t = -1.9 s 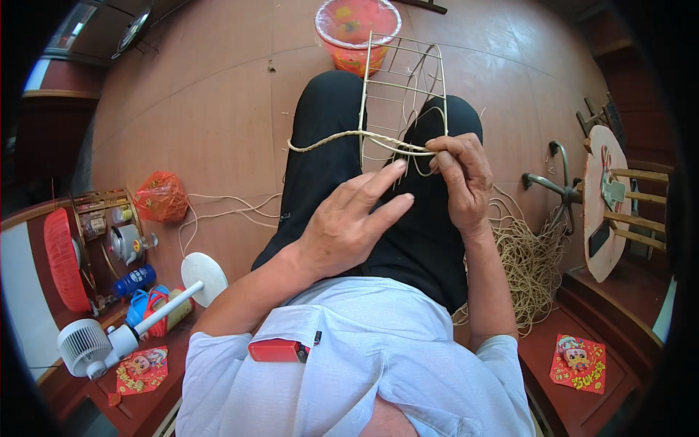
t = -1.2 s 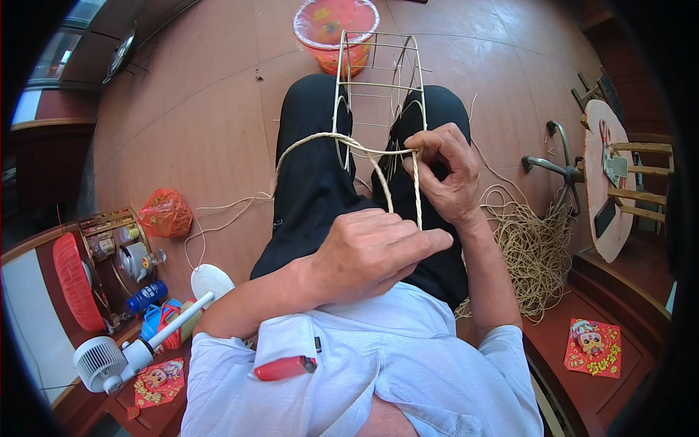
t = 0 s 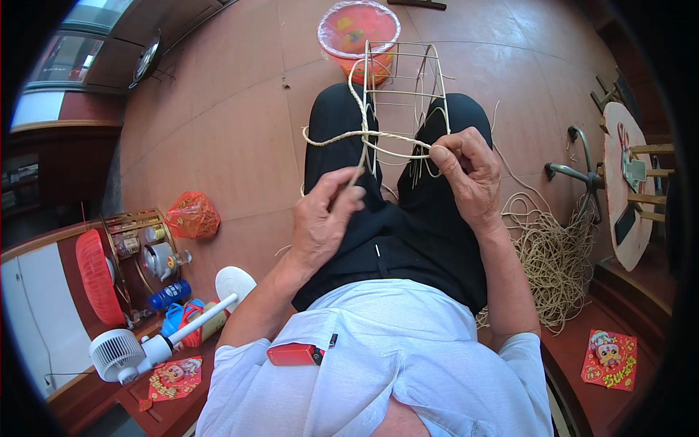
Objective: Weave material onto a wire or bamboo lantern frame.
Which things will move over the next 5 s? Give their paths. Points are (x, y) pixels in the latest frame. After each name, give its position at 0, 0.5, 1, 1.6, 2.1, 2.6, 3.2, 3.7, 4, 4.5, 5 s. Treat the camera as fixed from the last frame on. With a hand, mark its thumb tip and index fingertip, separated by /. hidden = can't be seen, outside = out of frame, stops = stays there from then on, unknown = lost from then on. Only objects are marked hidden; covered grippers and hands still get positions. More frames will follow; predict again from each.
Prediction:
long beige twisted cord: (352, 134) (339, 130) (344, 150) (344, 146) (362, 139) (362, 140) (324, 180) (281, 161) (360, 139) (331, 145) (351, 123)
left hand: (347, 188)/(349, 175) (214, 248)/(209, 246) (306, 184)/(308, 180) (207, 226)/(204, 223) (402, 197)/(419, 155) (422, 202)/(418, 187) (164, 244)/(201, 234) (67, 197)/(76, 192) (232, 154)/(239, 148) (226, 186)/(232, 180) (235, 199)/(236, 187)
right hand: (432, 150)/(436, 152) (432, 146)/(431, 141) (435, 150)/(432, 143) (428, 153)/(430, 145) (432, 152)/(433, 147) (434, 154)/(434, 146) (423, 163)/(430, 149) (421, 157)/(426, 150) (427, 151)/(432, 152) stops

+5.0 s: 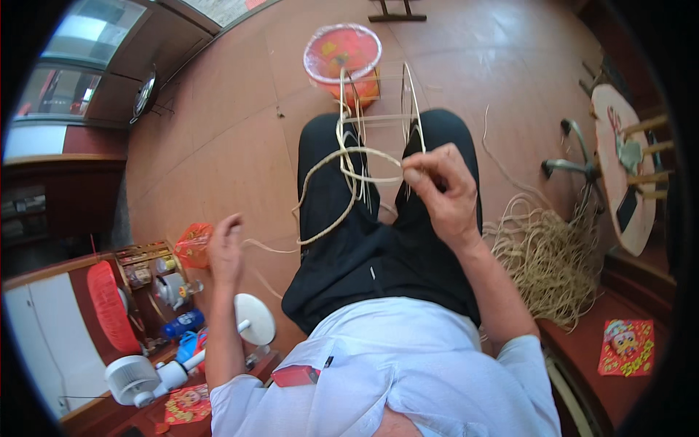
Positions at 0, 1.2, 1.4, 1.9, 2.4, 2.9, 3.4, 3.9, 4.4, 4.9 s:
long beige twisted cord: (333, 155) (331, 174) (335, 176) (332, 177) (342, 173) (369, 228) (294, 202) (331, 195) (314, 204) (315, 199)
left hand: (234, 232)/(235, 221) (278, 215)/(278, 203) (328, 218)/(331, 201) (317, 226)/(322, 204) (407, 214)/(402, 193) (357, 270)/(351, 262) (134, 224)/(149, 220) (239, 205)/(245, 197) (244, 226)/(253, 223) (227, 238)/(219, 213)
right hand: (407, 174)/(407, 166) (412, 175)/(415, 167) (414, 177)/(415, 169) (415, 178)/(414, 170) (429, 183)/(417, 171) (405, 189)/(410, 172) (404, 186)/(408, 173) (407, 185)/(411, 174) (408, 189)/(412, 177) (408, 194)/(412, 183)

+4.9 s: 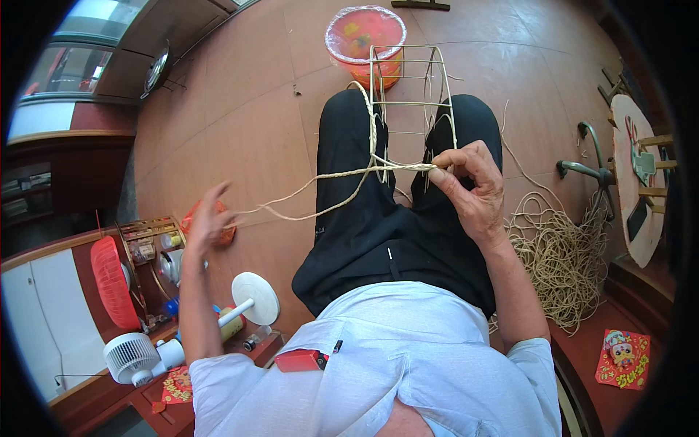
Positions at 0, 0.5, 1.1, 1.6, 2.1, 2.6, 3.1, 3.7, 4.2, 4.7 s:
wire lantern frame: (412, 107) (410, 118) (401, 121) (409, 121) (405, 121) (405, 118) (405, 117) (407, 121) stops
long beige twisted cord: (330, 176) (343, 198) (322, 198) (348, 196) (400, 192) (417, 192) (427, 165) (426, 127) (428, 110) (427, 106)
left hand: (234, 215)/(226, 190) (304, 204)/(308, 194) (173, 219)/(164, 205) (300, 207)/(305, 187) (357, 202)/(365, 164) (407, 193)/(410, 179) (416, 143)/(408, 134) (411, 74)/(405, 70) (417, 48)/(408, 43) (416, 47)/(409, 44)
right hand: (431, 174)/(435, 163) (431, 195)/(436, 184) (425, 197)/(429, 186) (429, 196)/(434, 185) (425, 198)/(431, 187) (424, 196)/(430, 185) (442, 193)/(449, 160) (425, 187)/(452, 158) (434, 181)/(445, 167) (441, 181)/(437, 187)

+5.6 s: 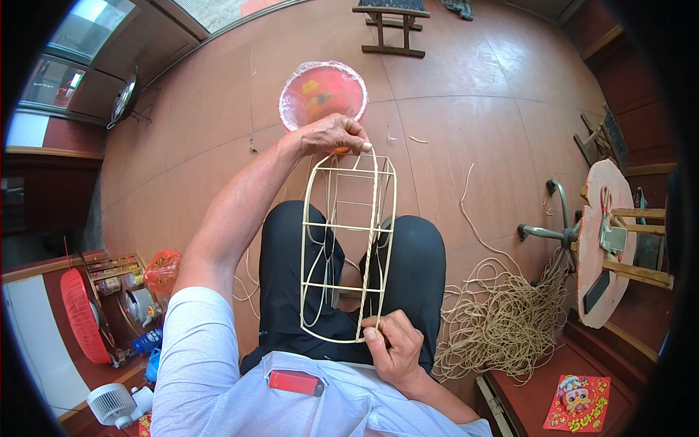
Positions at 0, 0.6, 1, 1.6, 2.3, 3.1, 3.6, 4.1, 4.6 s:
wire lantern frame: (347, 247) (344, 243) (334, 212) (333, 214) (344, 220) (345, 202) (348, 245) (352, 252) (350, 250)
long beige twisted cord: (375, 213) (368, 207) (359, 187) (368, 222) (376, 247) (376, 287) (378, 251) (380, 257) (375, 256)
left hand: (370, 149)/(364, 152) (367, 147)/(362, 152) (354, 102)/(350, 105) (348, 260)/(350, 257) (361, 271)/(356, 265) (352, 285)/(342, 282) (376, 187)/(354, 171) (387, 183)/(374, 170) (379, 181)/(364, 168)
right hand: (369, 326)/(368, 325) (363, 329)/(365, 326) (394, 308)/(393, 287) (391, 235)/(387, 208) (383, 261)/(383, 233) (374, 302)/(383, 298) (371, 321)/(378, 317) (370, 329)/(372, 323) (372, 329)/(373, 320)

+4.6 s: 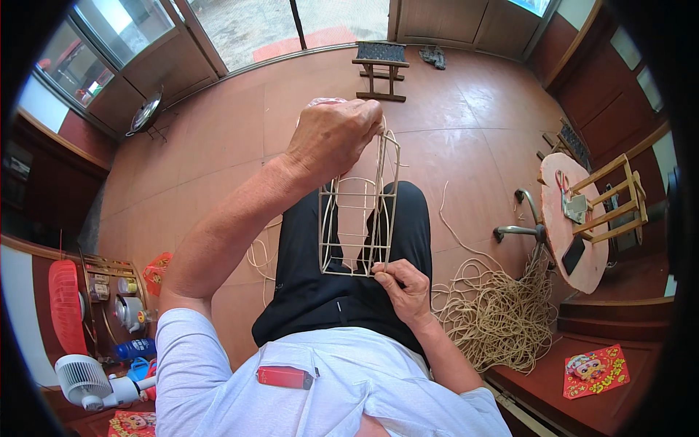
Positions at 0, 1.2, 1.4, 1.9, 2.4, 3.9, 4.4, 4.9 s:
wire lantern frame: (358, 203) (356, 197) (359, 200) (365, 214) (369, 218) (365, 200) (363, 198) (350, 200)
long beige twisted cord: (379, 186) (371, 132) (372, 130) (372, 129) (383, 146) (308, 215) (301, 196) (241, 281)
left hand: (381, 125)/(373, 120) (353, 109)/(353, 105) (354, 135)/(359, 116) (361, 155)/(361, 107) (378, 150)/(384, 116) (134, 221)/(137, 218) (261, 228)/(270, 225) (183, 278)/(179, 274)
right hand: (378, 272)/(377, 268) (383, 132)/(384, 127) (385, 133)/(385, 128) (386, 132)/(385, 126) (389, 132)/(388, 128) (380, 121)/(388, 130) (386, 118)/(391, 117) (379, 124)/(381, 122)

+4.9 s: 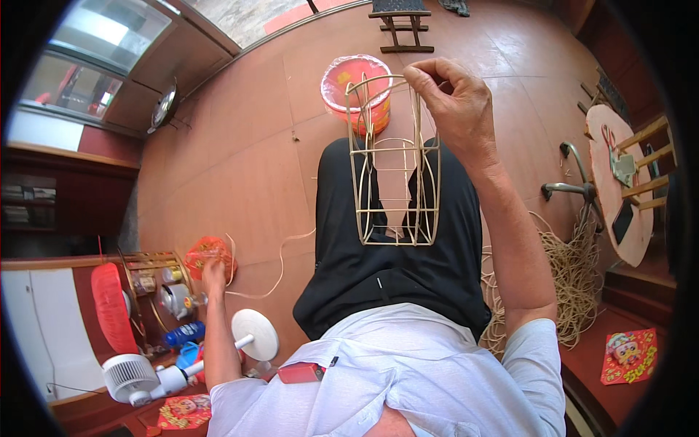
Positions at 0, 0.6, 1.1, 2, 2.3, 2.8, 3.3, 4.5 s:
wire lantern frame: (393, 164) (420, 185) (428, 165) (408, 165) (408, 165) (400, 144) (416, 138) (411, 146)
long beige twisted cord: (282, 257) (431, 136) (429, 125) (428, 162) (427, 166) (421, 134) (433, 117) (431, 143)
left hand: (224, 257)/(220, 253) (412, 113)/(424, 98) (422, 146)/(414, 128) (403, 255)/(418, 234) (394, 279)/(411, 259) (402, 245)/(417, 223) (411, 188)/(423, 165) (400, 246)/(413, 222)
right hand: (416, 75)/(418, 73) (436, 75)/(426, 82) (432, 81)/(424, 87) (452, 209)/(452, 192) (431, 243)/(438, 240) (438, 170)/(441, 183) (448, 88)/(447, 103) (438, 203)/(443, 206)

